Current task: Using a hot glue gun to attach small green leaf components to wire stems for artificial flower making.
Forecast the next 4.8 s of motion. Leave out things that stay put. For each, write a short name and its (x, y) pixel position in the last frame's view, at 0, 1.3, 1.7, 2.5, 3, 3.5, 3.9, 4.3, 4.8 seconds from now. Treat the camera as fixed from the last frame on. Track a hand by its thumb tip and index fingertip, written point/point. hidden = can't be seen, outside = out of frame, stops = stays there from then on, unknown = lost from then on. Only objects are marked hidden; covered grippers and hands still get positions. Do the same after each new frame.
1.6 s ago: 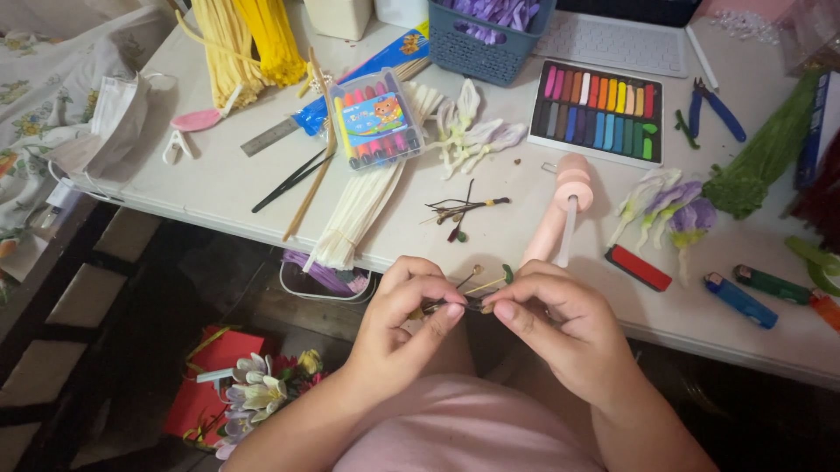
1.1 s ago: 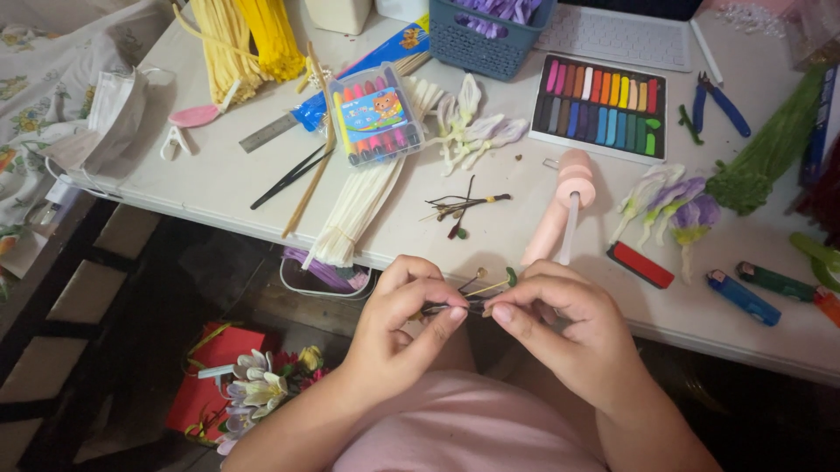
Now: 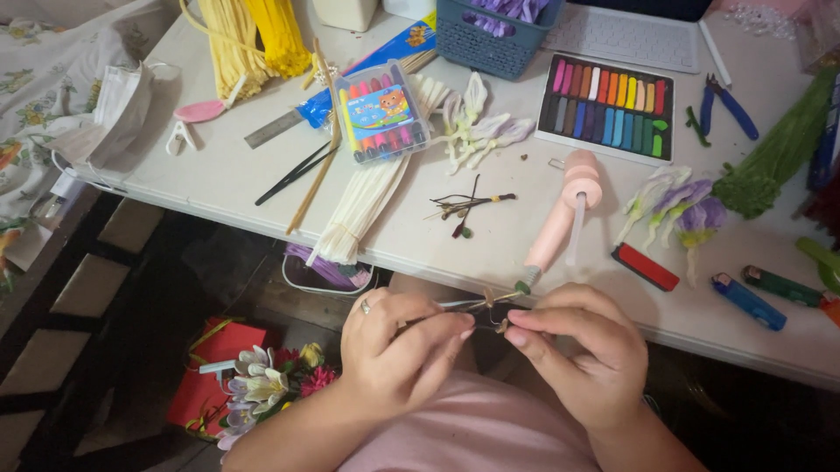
bunch of wire stems with buds and green leaf: (483, 307) (494, 310) (493, 309) (492, 295) (482, 285) (473, 270) (505, 287) (522, 303) (503, 291)
left hand: (463, 327)/(464, 318) (470, 333)/(475, 321) (471, 324)/(474, 316) (471, 312)/(472, 307) (460, 302)/(460, 298) (452, 290)/(455, 281) (482, 308)/(482, 299) (493, 324)/(495, 317) (473, 313)/(476, 304)
right hand: (510, 327)/(515, 316) (510, 332)/(514, 321) (513, 329)/(517, 318) (512, 314)/(513, 308) (782, 375)/(768, 391) (818, 471)/(801, 455) (538, 337)/(545, 326) (524, 320)/(531, 323) (794, 354)/(814, 360)

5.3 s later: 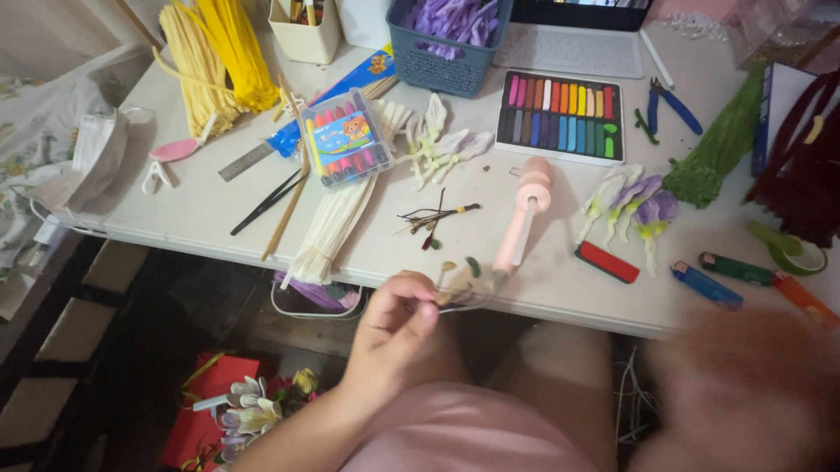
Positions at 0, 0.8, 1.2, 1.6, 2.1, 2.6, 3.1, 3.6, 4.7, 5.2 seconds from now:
pink hot glue gun: (526, 210) (526, 210) (526, 210) (526, 210) (526, 210) (526, 210) (526, 210) (553, 210) (603, 297) (590, 310)
bunch of wire stems with buds and green leaf: (453, 288) (456, 291) (459, 289) (462, 297) (461, 301) (449, 301) (439, 293) (423, 272) (450, 350) (445, 373)
left hand: (429, 311)/(430, 300) (430, 315)/(432, 309) (435, 311)/(436, 303) (437, 318)/(437, 309) (432, 318)/(416, 296) (447, 321)/(441, 318) (425, 307)/(420, 309) (410, 298)/(411, 286) (434, 335)/(438, 331) (442, 350)/(445, 346)
right hand: (698, 343)/(719, 345) (690, 346)/(676, 348) (568, 332)/(542, 340) (472, 336)/(476, 310) (468, 322)/(471, 318) (453, 325)/(453, 319) (501, 256)/(537, 259) (539, 248)/(538, 241) (573, 315)/(589, 291) (578, 316)/(582, 281)

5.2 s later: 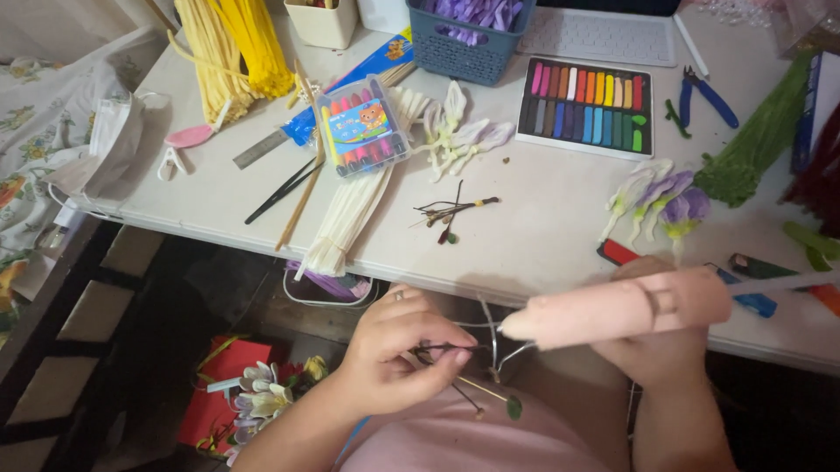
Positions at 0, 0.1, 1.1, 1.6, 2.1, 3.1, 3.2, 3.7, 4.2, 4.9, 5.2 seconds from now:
pink hot glue gun: (619, 309) (617, 320) (624, 332) (628, 257) (589, 192) (541, 202) stops
bunch of wire stems with buds and green leaf: (470, 372) (472, 373) (482, 375) (467, 358) (444, 318) (402, 269) (403, 266) (408, 276) (412, 279) (451, 310) (449, 311)
left hand: (467, 349)/(470, 344) (470, 349)/(472, 346) (475, 350)/(481, 352) (458, 342)/(456, 339) (431, 307)/(430, 304) (398, 282)/(396, 280) (398, 281)/(396, 280) (400, 283)/(398, 280) (405, 287)/(404, 281) (442, 322)/(437, 319) (443, 328)/(448, 332)
right hand: (604, 315)/(609, 279) (581, 332)/(610, 289) (606, 331)/(618, 331) (596, 282)/(617, 250) (575, 230)/(597, 207) (463, 261)/(465, 266) (453, 233)/(459, 241) (455, 221)/(466, 237) (453, 216)/(455, 224) (498, 323)/(487, 325) (491, 323)/(478, 328)

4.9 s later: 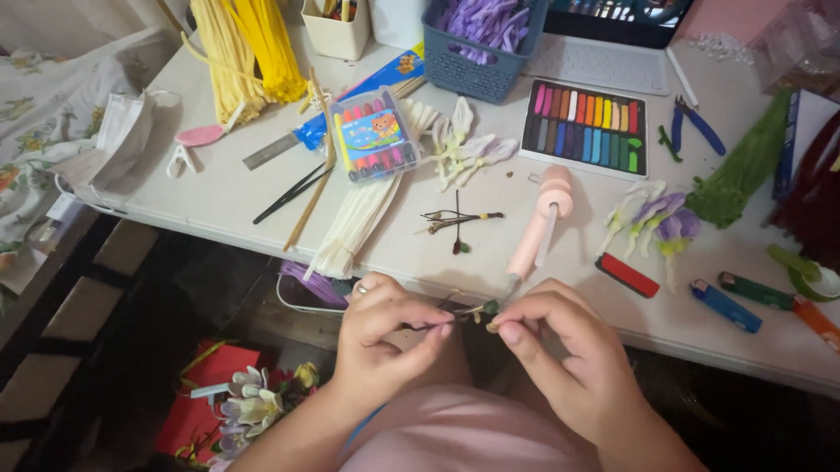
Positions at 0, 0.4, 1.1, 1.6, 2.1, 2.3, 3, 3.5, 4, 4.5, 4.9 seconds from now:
bunch of wire stems with buds and green leaf: (462, 311) (461, 311) (464, 316) (467, 315) (468, 318) (474, 324) (478, 327) (484, 331) (485, 346) stops
small tan bud piece: (493, 326) (486, 330) (482, 332) (483, 336) (483, 339) (482, 342) (485, 343) (486, 348) (491, 364) (495, 377) (490, 370)
left hand: (452, 322)/(448, 319) (455, 327)/(460, 331) (460, 332)/(466, 334) (462, 334)/(467, 337) (464, 334)/(464, 335) (466, 337)/(466, 337) (471, 339)/(469, 338) (474, 346)/(472, 345) (478, 358)/(477, 357) (479, 370)/(483, 366) (471, 363)/(474, 362)
right hand: (508, 323)/(497, 326) (501, 324)/(486, 329) (494, 325)/(494, 339) (489, 343)/(482, 326) (487, 345)/(480, 331) (486, 346)/(481, 334) (488, 346)/(492, 340) (489, 348)/(493, 345) (494, 369)/(495, 367) (499, 382)/(499, 380) (505, 385)/(501, 373)

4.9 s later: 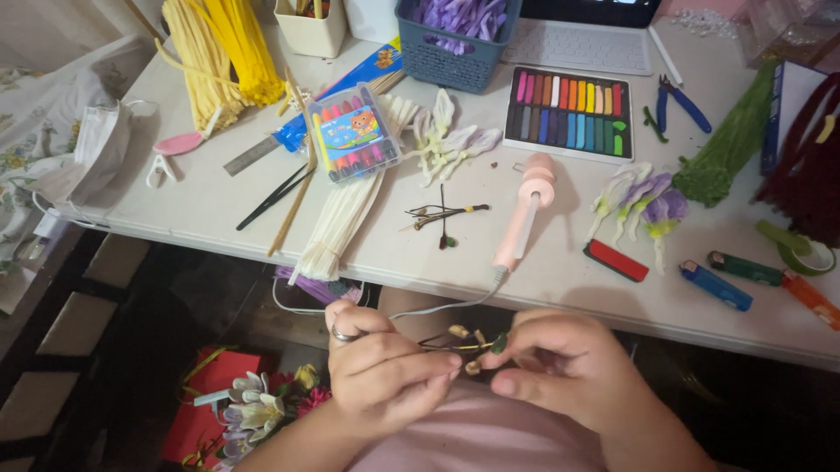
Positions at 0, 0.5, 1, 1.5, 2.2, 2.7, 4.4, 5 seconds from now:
bunch of wire stems with buds and green leaf: (465, 349) (474, 353) (469, 351) (482, 360) (489, 345) (468, 327) (472, 329) (492, 317)
left hand: (454, 361)/(456, 360) (463, 370)/(464, 368) (464, 367)/(465, 366) (451, 376)/(469, 362) (473, 353)/(471, 346) (454, 336)/(452, 334) (452, 335)/(453, 332) (475, 354)/(474, 338)
right hand: (489, 381)/(486, 368) (501, 362)/(496, 336) (491, 352)/(485, 345) (492, 347)/(491, 349) (540, 342)/(525, 328) (505, 357)/(519, 336) (535, 357)/(539, 335) (493, 337)/(498, 331)

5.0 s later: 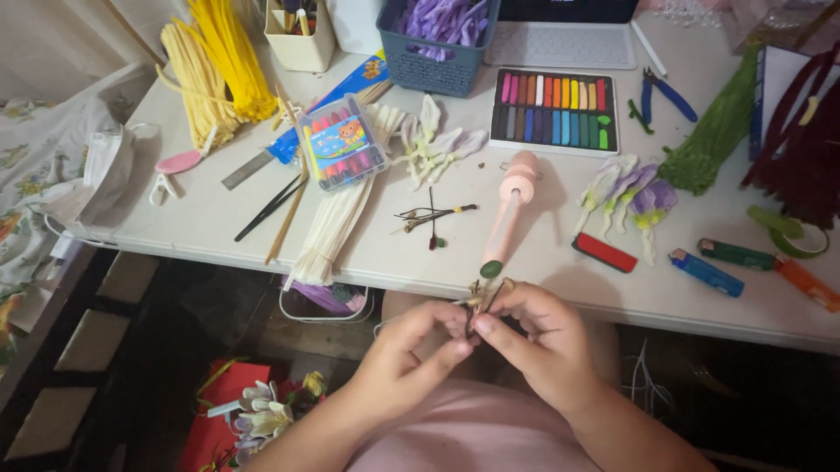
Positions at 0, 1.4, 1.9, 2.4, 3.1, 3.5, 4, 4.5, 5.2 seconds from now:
bunch of wire stems with buds and green leaf: (478, 304) (469, 287) (471, 289) (485, 306) (461, 285) (431, 264) (442, 269) (475, 285) (459, 313)
left hand: (462, 341)/(462, 326) (452, 329)/(455, 326) (454, 329)/(458, 327) (460, 336)/(463, 342) (442, 330)/(446, 322) (419, 310)/(427, 314) (433, 315)/(438, 317) (458, 330)/(466, 323) (449, 327)/(450, 314)
right hand: (480, 323)/(484, 318) (519, 323)/(508, 325) (523, 308)/(527, 298) (494, 315)/(497, 305) (514, 342)/(505, 358) (510, 358)/(502, 312) (504, 339)/(500, 288) (470, 320)/(474, 320) (462, 340)/(455, 336)

